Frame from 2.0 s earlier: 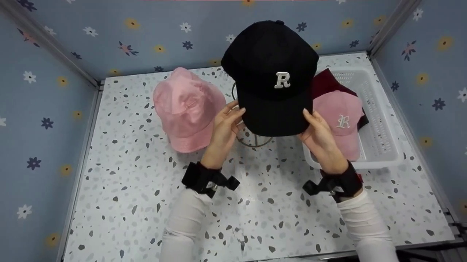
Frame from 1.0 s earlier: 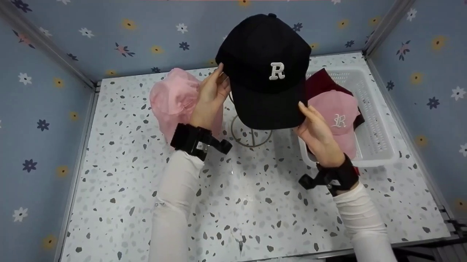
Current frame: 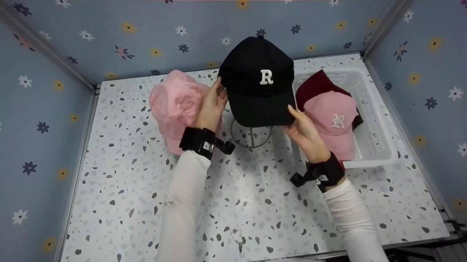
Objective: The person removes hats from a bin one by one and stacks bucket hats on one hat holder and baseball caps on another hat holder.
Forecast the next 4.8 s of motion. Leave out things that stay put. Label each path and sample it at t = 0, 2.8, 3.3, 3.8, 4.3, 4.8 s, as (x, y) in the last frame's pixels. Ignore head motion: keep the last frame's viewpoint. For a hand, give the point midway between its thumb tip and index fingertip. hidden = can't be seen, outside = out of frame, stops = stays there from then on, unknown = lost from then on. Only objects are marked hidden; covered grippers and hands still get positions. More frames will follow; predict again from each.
black baseball cap with white R: (258, 82) (255, 109) stops
right hand: (283, 101) (276, 127) (281, 108) (281, 92) (280, 97) (281, 98)

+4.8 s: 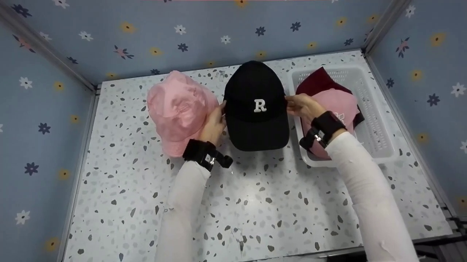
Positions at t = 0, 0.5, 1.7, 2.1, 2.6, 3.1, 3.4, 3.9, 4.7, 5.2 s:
left hand: (223, 99) (222, 98) (221, 101) (219, 104) (216, 114) (233, 120) (260, 126) (284, 134) (294, 137) (299, 141)
right hand: (281, 96) (279, 94) (281, 91) (280, 90) (289, 86) (300, 80) (308, 80) (327, 77) (342, 80) (345, 85)

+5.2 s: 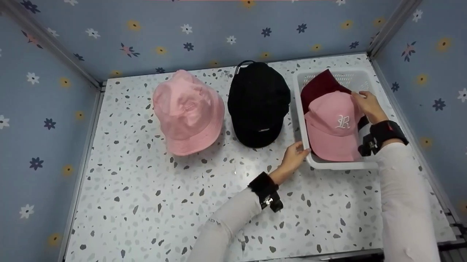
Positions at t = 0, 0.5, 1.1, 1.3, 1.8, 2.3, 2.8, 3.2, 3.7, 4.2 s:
pink baseball cap with white R: (333, 126) (331, 126) (331, 126) (331, 126) (328, 124) (322, 120) hidden hidden hidden (321, 106)
left hand: (303, 143) (304, 144) (304, 144) (304, 144) (304, 144) (304, 144) (304, 144) (301, 143) (288, 132) (291, 132)
right hand: (351, 88) (347, 93) (345, 98) (346, 98) (347, 98) (348, 96) (359, 88) (366, 83) (371, 78) (366, 80)

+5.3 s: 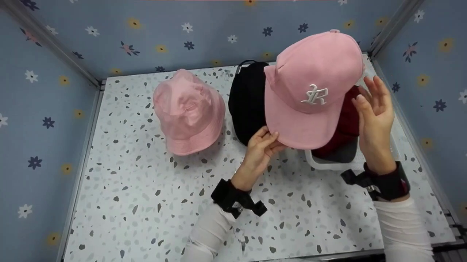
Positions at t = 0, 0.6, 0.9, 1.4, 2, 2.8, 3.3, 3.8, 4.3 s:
pink baseball cap with white R: (312, 90) (296, 79) (295, 79) (294, 84) (290, 90) (288, 92) (284, 73) (273, 62) (269, 73)
left hand: (271, 128) (263, 124) (260, 123) (248, 98) (241, 77) (241, 63) (238, 48) (231, 41) (230, 55)
right hand: (359, 84) (311, 114) (309, 116) (311, 118) (310, 123) (312, 124) (308, 107) (297, 95) (291, 102)

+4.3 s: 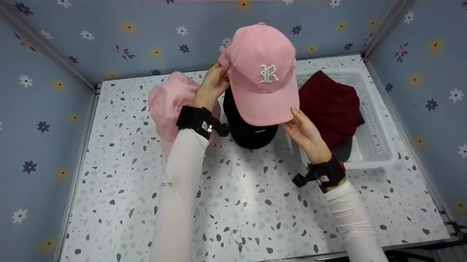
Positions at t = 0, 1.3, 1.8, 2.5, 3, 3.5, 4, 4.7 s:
pink baseball cap with white R: (263, 74) (257, 98) (257, 100) (256, 103) stops
left hand: (225, 57) (224, 77) (224, 81) (223, 86) (223, 86) (223, 87) (221, 96) (222, 90)
right hand: (285, 103) (280, 123) (278, 126) (276, 128) (284, 94) (279, 87) (277, 96) (276, 83)

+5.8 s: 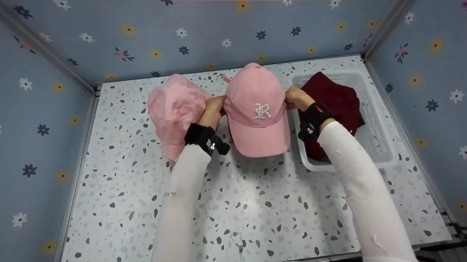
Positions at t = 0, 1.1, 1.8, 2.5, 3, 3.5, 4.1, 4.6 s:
left hand: (224, 97) (226, 107) (225, 107) (248, 120) (290, 134) (305, 142) (297, 143) (303, 149)
right hand: (276, 96) (277, 105) (278, 104) (302, 93) (320, 89) (340, 87) (346, 88) (347, 90)

